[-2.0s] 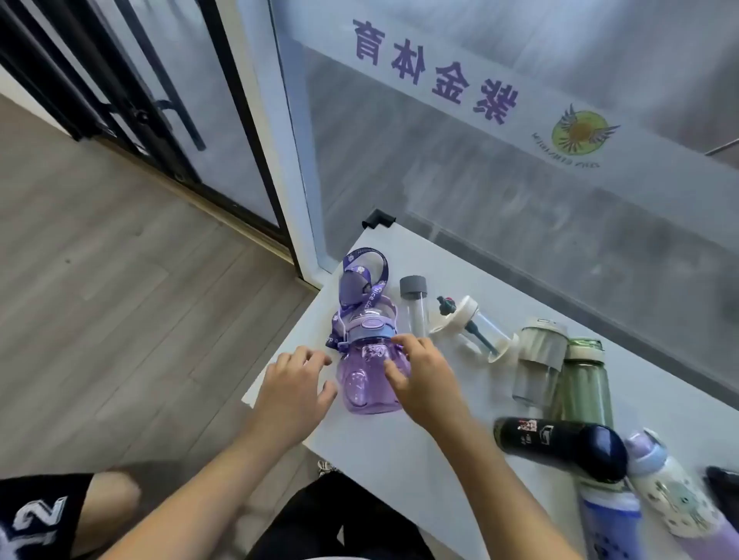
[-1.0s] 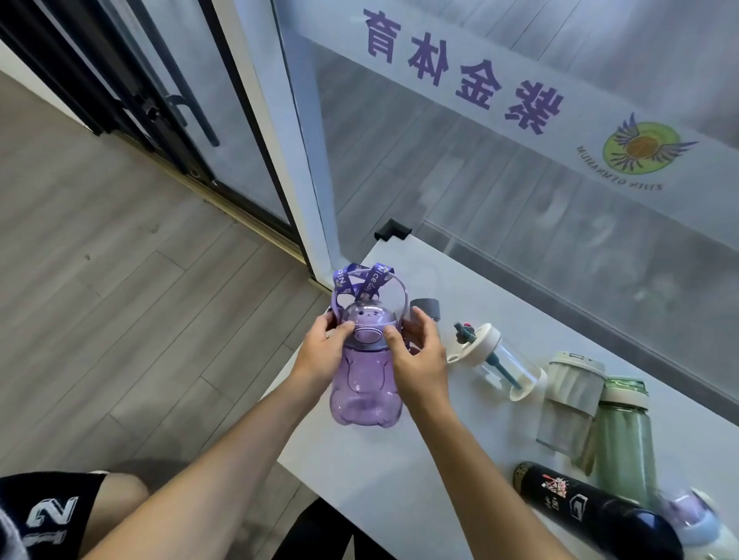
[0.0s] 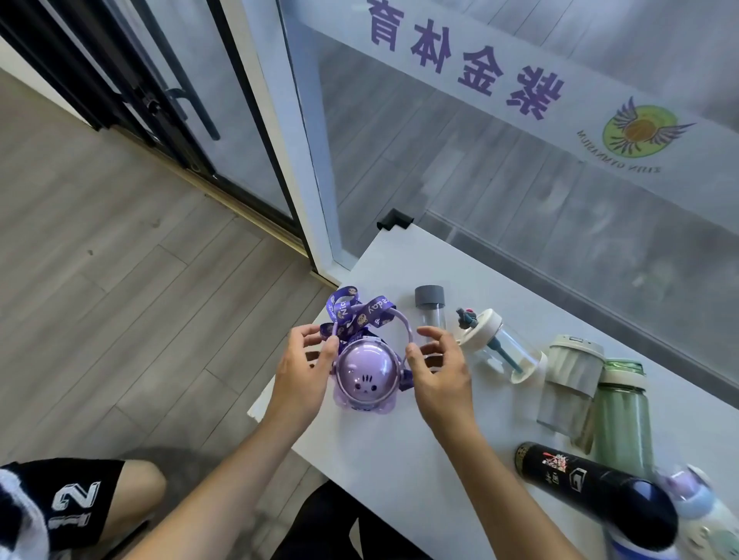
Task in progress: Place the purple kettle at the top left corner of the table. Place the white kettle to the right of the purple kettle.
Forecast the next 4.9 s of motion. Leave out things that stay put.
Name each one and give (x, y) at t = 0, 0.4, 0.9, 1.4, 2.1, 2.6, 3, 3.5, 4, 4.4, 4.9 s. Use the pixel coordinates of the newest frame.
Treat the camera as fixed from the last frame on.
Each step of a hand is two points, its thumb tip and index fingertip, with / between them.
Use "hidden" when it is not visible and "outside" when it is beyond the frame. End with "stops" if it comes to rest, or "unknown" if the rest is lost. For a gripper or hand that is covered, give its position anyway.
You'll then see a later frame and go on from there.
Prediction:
large purple kettle with strap: (367, 369) (363, 360) (378, 279) (410, 250) stops
white kettle with straw: (501, 345) (501, 345) (501, 345) (501, 345) (501, 345) (492, 339) (495, 354) (489, 294) stops
slim transparent cup with gray cap: (432, 326) (432, 326) (432, 326) (432, 326) (432, 326) (437, 336) (424, 341) (410, 352) (410, 350) (409, 353) (420, 371)
left hand: (335, 335)/(326, 331) (359, 368)/(339, 333) (374, 271)/(356, 249) (414, 236)/(399, 217) (419, 227)/(401, 214) (443, 367)/(421, 321) (416, 394)/(433, 343) (392, 401)/(419, 354) (392, 401)/(420, 353) (387, 402)/(419, 356) (390, 423)/(433, 388)
right hand: (412, 345)/(417, 333) (392, 357)/(397, 345) (388, 275)/(402, 267) (421, 243)/(435, 241) (444, 242)/(457, 238) (464, 340)/(486, 309) (465, 360)/(490, 332) (474, 301)/(516, 274) (468, 297)/(512, 272) (466, 298)/(514, 276) (450, 355)/(476, 352)

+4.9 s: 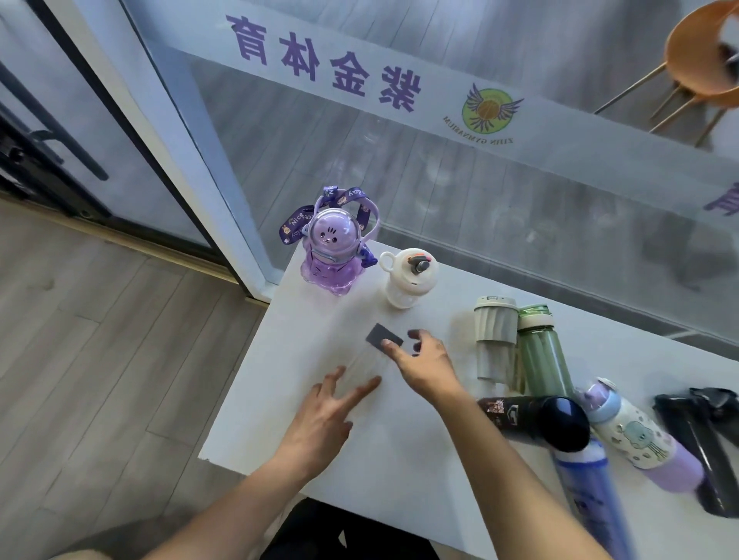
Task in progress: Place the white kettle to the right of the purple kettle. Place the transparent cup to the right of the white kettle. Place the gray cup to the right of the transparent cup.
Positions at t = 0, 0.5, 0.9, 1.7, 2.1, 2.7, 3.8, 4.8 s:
slim transparent cup with gray cap: (363, 361) (455, 333) (497, 286) (488, 282) (482, 283) (486, 288) (494, 288) (494, 288)
gray sleeved cup: (495, 337) (495, 337) (495, 337) (495, 337) (495, 337) (495, 337) (495, 337) (509, 346)
green kettle: (544, 360) (544, 360) (544, 360) (544, 360) (544, 360) (544, 360) (544, 360) (562, 381)
left hand: (346, 419)/(377, 373) (416, 404)/(424, 341) (428, 305)/(433, 240) (419, 297)/(423, 256) (421, 295)/(426, 246) (437, 297)/(447, 243) (519, 342)/(535, 315) (531, 348)/(521, 297)
right hand: (386, 339)/(411, 330) (443, 328)/(470, 311) (489, 293)/(507, 263) (481, 292)/(499, 265) (475, 289)/(495, 265) (478, 297)/(509, 259) (564, 347)/(571, 330) (556, 343)/(582, 339)

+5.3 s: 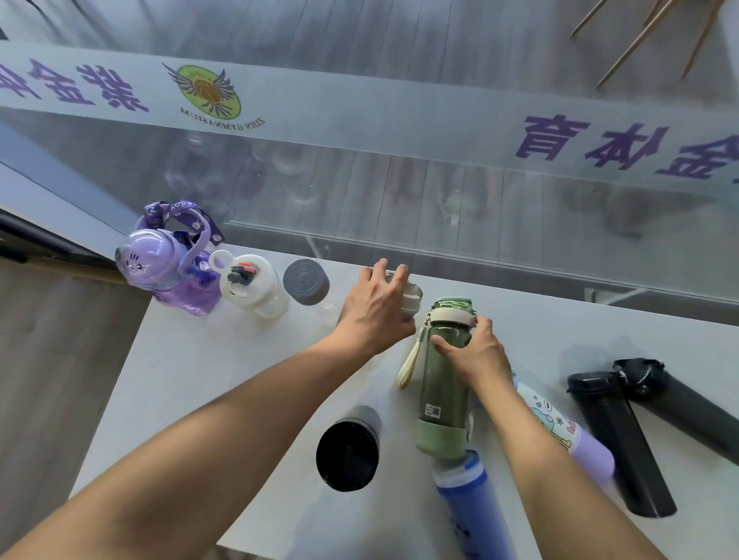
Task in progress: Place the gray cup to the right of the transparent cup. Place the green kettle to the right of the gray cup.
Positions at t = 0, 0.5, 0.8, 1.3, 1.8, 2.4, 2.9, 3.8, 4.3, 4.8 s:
green kettle: (447, 376) (448, 377) (463, 349) (481, 308) (485, 310) (475, 311) (486, 313) stops
small purple cartoon kettle: (555, 426) (555, 426) (555, 426) (555, 426) (555, 426) (555, 426) (555, 426) (532, 423) (574, 420) (586, 350)
left hand: (409, 321)/(402, 277) (408, 327)/(405, 273) (405, 338)/(405, 278) (359, 301)/(357, 249) (347, 318)/(341, 260) (382, 334)/(407, 285) (401, 329)/(410, 276) (487, 482)/(484, 452) (490, 501)/(496, 477) (498, 489)/(499, 454)
right hand: (432, 336)/(472, 323) (433, 334)/(474, 322) (454, 322)/(500, 306) (456, 321)/(514, 285) (462, 333)/(515, 295) (451, 332)/(498, 301) (460, 338)/(518, 306) (489, 418)/(509, 375) (543, 396)/(570, 355) (579, 361)/(618, 307)

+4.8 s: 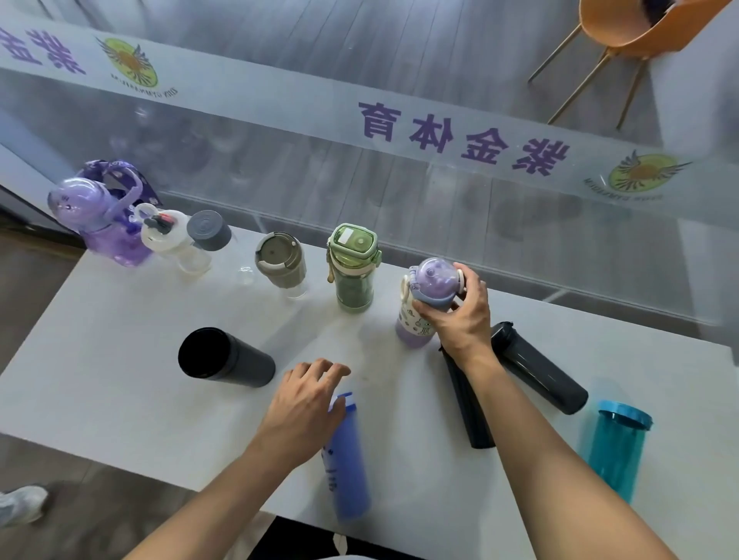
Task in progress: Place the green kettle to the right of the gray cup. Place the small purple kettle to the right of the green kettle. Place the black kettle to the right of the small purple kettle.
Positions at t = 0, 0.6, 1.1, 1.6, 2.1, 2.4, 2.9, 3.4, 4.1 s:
black kettle: (539, 368) (539, 368) (528, 364) (517, 359) (516, 328) (514, 305) (510, 310) stops
black kettle with wrist strap: (469, 396) (469, 396) (469, 396) (474, 386) (451, 411) (443, 414) (445, 429) (448, 440) (501, 437)
left hand: (340, 403)/(346, 376) (351, 394)/(357, 368) (429, 398)/(434, 367) (499, 417)/(496, 379) (475, 467)/(474, 438) (459, 481)/(468, 451) (445, 498)/(476, 456) (453, 473)/(469, 416) (494, 472)/(473, 406)
right hand: (411, 302)/(453, 267) (414, 306)/(460, 271) (509, 355)/(530, 332) (508, 370)/(519, 339) (509, 333)/(529, 307) (505, 324)/(533, 293) (501, 331)/(528, 301) (499, 348)/(531, 318) (511, 427)/(521, 411)

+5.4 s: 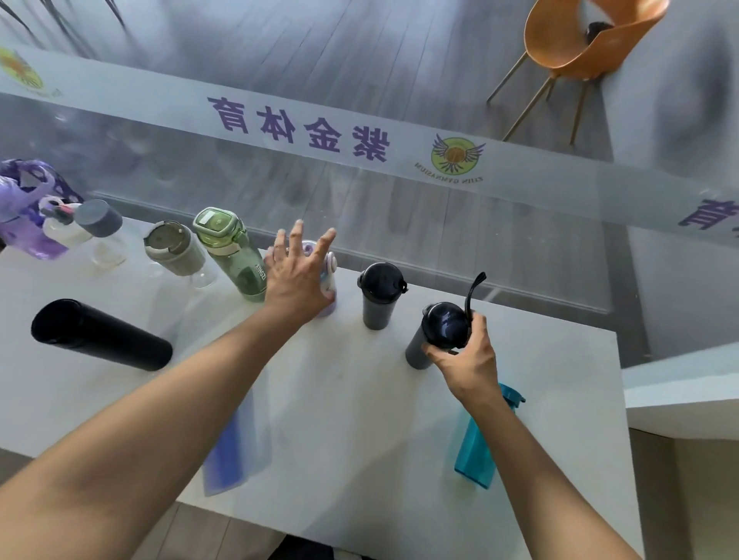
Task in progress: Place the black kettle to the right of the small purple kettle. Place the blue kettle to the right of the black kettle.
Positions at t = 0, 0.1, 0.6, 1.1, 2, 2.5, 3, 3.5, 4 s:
black kettle with wrist strap: (436, 334) (443, 329) (440, 310) stops
teal translucent bottle: (487, 436) (487, 436) (487, 436) (487, 436) (501, 383) (515, 332) stops
blue bottle with white lid: (227, 445) (227, 445) (227, 445) (227, 445) (227, 445) (227, 445) (227, 445) (227, 445) (210, 440)
left hand: (329, 290)/(330, 234) (354, 298)/(367, 237) (371, 304)/(392, 271) (380, 308)/(396, 265) (435, 368)/(455, 316) (437, 375)/(457, 318) (439, 374)/(456, 319) (394, 384)/(398, 345) (197, 426)/(201, 391)
right hand: (423, 345)/(455, 315) (426, 340)/(459, 310) (428, 322)/(454, 298) (433, 332)/(473, 296) (499, 356)/(532, 345) (501, 342)/(532, 308) (498, 346)/(539, 308) (472, 365)/(482, 346) (247, 395)/(247, 376)

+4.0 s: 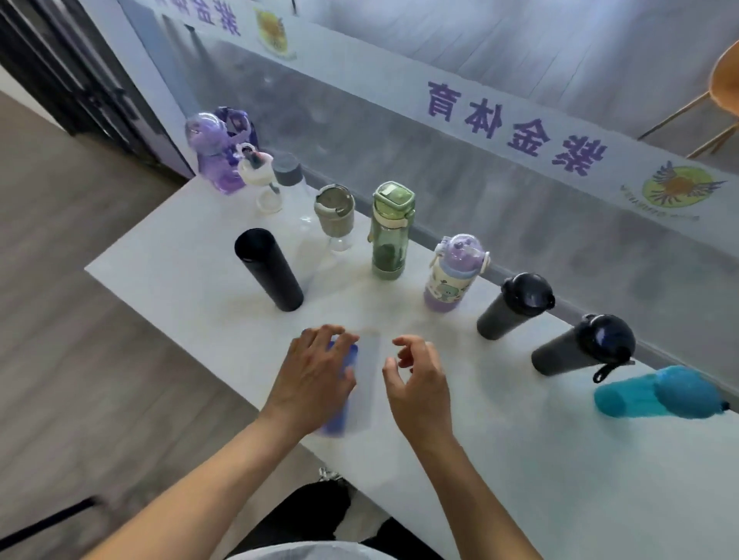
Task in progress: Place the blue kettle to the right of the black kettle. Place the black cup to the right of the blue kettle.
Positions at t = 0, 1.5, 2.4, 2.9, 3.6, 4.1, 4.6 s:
blue bottle with white lid: (339, 387) (543, 433) outside outside outside stops
tall black thermos cup: (269, 269) (438, 350) (601, 440) (601, 439) (716, 517) outside outside
left hand: (345, 371)/(353, 341) (452, 376)/(475, 325) (703, 522)/outside (712, 519)/outside outside outside (734, 485)/outside
right hand: (390, 359)/(394, 342) (520, 436)/(582, 419) outside outside outside outside outside

